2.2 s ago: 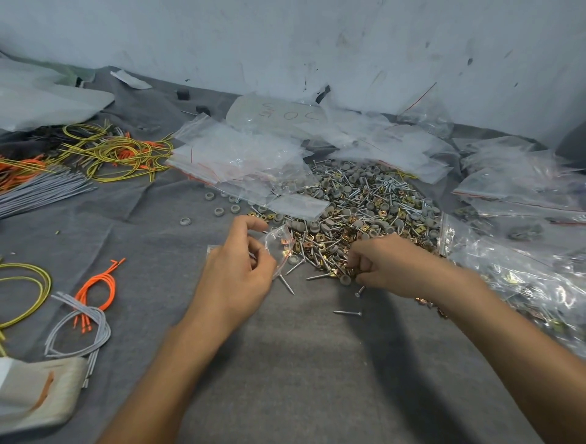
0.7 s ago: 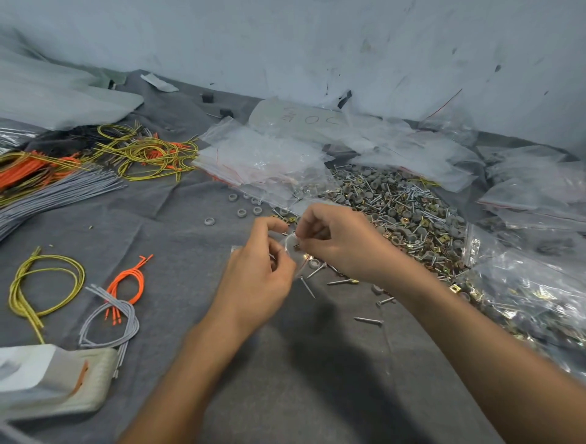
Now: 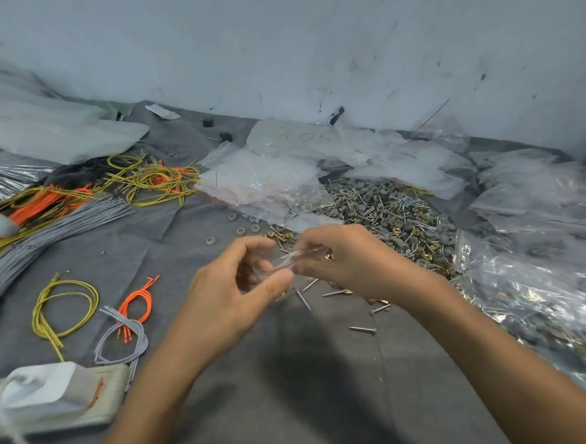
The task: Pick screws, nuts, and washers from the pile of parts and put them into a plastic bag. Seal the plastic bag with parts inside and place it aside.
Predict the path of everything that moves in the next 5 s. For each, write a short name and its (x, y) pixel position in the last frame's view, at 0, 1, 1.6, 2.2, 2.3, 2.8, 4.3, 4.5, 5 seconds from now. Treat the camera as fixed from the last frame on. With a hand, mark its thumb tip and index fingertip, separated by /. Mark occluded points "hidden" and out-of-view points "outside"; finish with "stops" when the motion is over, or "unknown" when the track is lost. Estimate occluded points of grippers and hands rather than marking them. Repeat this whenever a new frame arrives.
clear zip bag with red seal: (277, 273) (301, 320) (308, 311) (293, 288) (291, 289) (322, 295) (484, 254) (536, 256) outside
left hand: (290, 274)/(279, 253) (311, 267)/(302, 281) (301, 257)/(302, 264) (249, 236)/(259, 248) (246, 237)/(256, 244) (339, 263)/(341, 257) (445, 285)/(440, 289) (439, 289)/(437, 285) (302, 223)/(302, 231)
right hand: (293, 268)/(296, 261) (312, 285)/(310, 272) (320, 264)/(328, 271) (347, 258)/(348, 260) (344, 260)/(346, 262) (340, 266)/(346, 270) (469, 278)/(456, 269) (523, 266)/(514, 269) (529, 277)/outside

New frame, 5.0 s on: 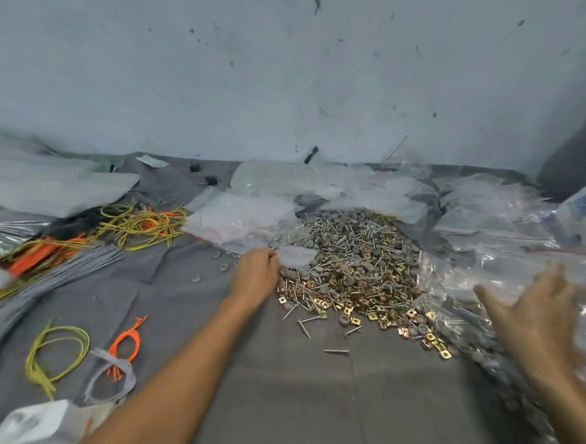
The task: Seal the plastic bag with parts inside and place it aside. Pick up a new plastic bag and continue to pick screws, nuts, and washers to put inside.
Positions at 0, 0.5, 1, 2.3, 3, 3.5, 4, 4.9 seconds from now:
small clear zip bag: (288, 255) (307, 249) (331, 346) (235, 368) (226, 321) (227, 323) (227, 323) (223, 330)
long silver screw: (336, 352) (336, 352) (336, 352) (336, 352) (329, 335) hidden hidden hidden
long silver screw: (310, 319) (310, 319) (310, 319) (310, 319) (310, 319) (299, 318) hidden hidden
left hand: (278, 256)/(279, 263) (307, 251)/(305, 256) (319, 331)/(315, 310) (284, 388)/(276, 369) (244, 329)/(250, 316) (254, 332)/(258, 316) (255, 331)/(260, 313) (260, 326)/(262, 313)
right hand: (475, 288)/(547, 261) (342, 293)/(345, 275) (330, 321)/(327, 327) (279, 380)/(266, 392) (343, 333)/(340, 334) (308, 317)/(302, 308) (311, 318)/(310, 314) (272, 327)/(263, 312)

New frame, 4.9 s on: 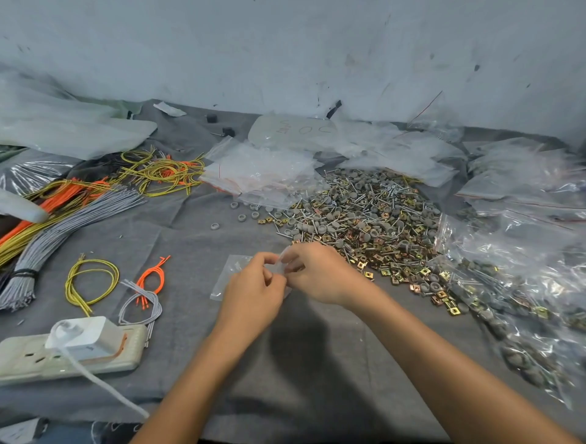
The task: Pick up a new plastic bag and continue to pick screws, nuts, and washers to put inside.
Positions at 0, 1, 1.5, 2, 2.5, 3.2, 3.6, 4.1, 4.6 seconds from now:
small clear zip bag: (243, 273) (272, 267) (273, 268) (268, 265) (266, 266) (248, 272) (271, 267) (280, 262) (255, 235)
left hand: (277, 272)/(279, 260) (274, 273)/(276, 257) (275, 272)/(276, 253) (275, 271)/(277, 250) (280, 272)/(282, 252) (280, 272)/(289, 264) (273, 274)/(280, 259) (274, 262)/(281, 253) (241, 239)/(246, 219)
right hand: (289, 274)/(280, 260) (305, 260)/(298, 261) (326, 231)/(321, 237) (321, 246)/(319, 243) (320, 235)/(325, 248) (287, 271)/(279, 278) (295, 271)/(282, 259) (303, 279)/(287, 266) (314, 213)/(310, 208)

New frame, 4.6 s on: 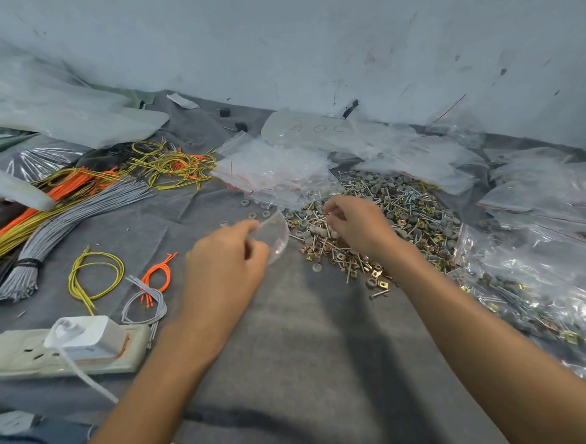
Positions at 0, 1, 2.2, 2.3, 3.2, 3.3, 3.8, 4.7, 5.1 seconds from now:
small clear zip bag: (268, 238) (288, 265) (290, 262) (291, 262) (310, 267) (309, 266) (303, 264) (308, 266) (302, 264)
left hand: (254, 241)/(259, 220) (291, 274)/(301, 264) (293, 269)/(311, 265) (295, 268)/(311, 267) (302, 270)/(316, 266) (301, 270)/(318, 267) (298, 272)/(318, 253) (305, 275)/(325, 257) (298, 273)/(319, 257)
right hand: (329, 217)/(324, 210) (318, 223)/(312, 219) (313, 270)/(298, 260) (313, 264)/(304, 256) (389, 216)/(381, 212) (370, 226)/(361, 222) (348, 230)/(330, 227) (344, 230)/(340, 229) (333, 239)/(330, 234)

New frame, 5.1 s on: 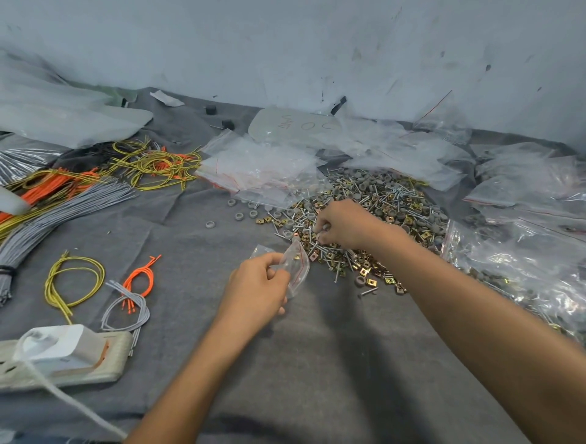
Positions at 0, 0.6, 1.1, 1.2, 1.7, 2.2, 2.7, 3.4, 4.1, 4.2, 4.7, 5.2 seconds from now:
small clear zip bag: (288, 265) (290, 265) (290, 268) (289, 267) (289, 270) (301, 267) (254, 239) (273, 271) (273, 270) (274, 270) stops
grey round washer: (325, 226) (317, 229) (296, 260) hidden hidden hidden hidden hidden hidden hidden hidden hidden
brass square cage nut: hidden hidden hidden hidden hidden hidden hidden hidden (367, 251) (368, 248) (365, 248) (316, 274)
left hand: (284, 273)/(305, 257) (285, 272)/(307, 254) (284, 271)/(302, 264) (283, 270)/(302, 263) (281, 269)/(302, 263) (290, 266)/(303, 258) (241, 215)/(253, 202) (290, 279)/(300, 267) (290, 276)/(297, 261) (291, 276)/(298, 260) (289, 273)/(298, 257) (288, 271)/(295, 255)
right hand: (321, 238)/(319, 233) (322, 229)/(317, 226) (302, 260)/(295, 258) (302, 266)/(291, 263) (308, 259)/(291, 259) (318, 268)/(308, 268) (363, 257)/(355, 251) (375, 281)/(378, 280) (367, 266)/(359, 250) (368, 263)/(360, 247) (369, 257)/(360, 239) (318, 279)/(320, 277)

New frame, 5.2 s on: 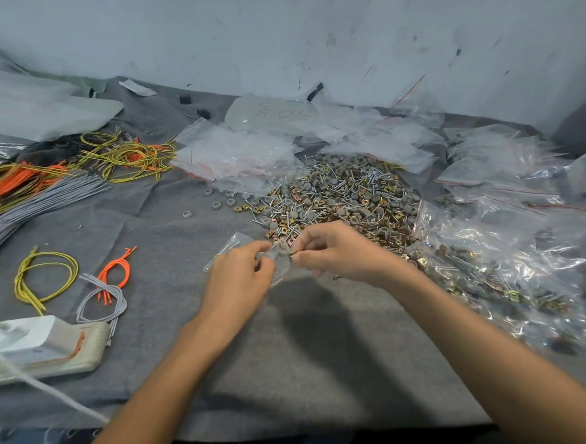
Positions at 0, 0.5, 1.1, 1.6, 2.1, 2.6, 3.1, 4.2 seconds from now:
brass square cage nut: hidden hidden hidden (325, 234) (326, 301) stops
right hand: (294, 260)/(295, 258) (309, 215)/(308, 217) (336, 255)/(336, 253) (326, 245)/(325, 229) (322, 277)/(318, 273) (321, 247)/(327, 251) (309, 252)/(301, 250) (311, 251)/(310, 245)

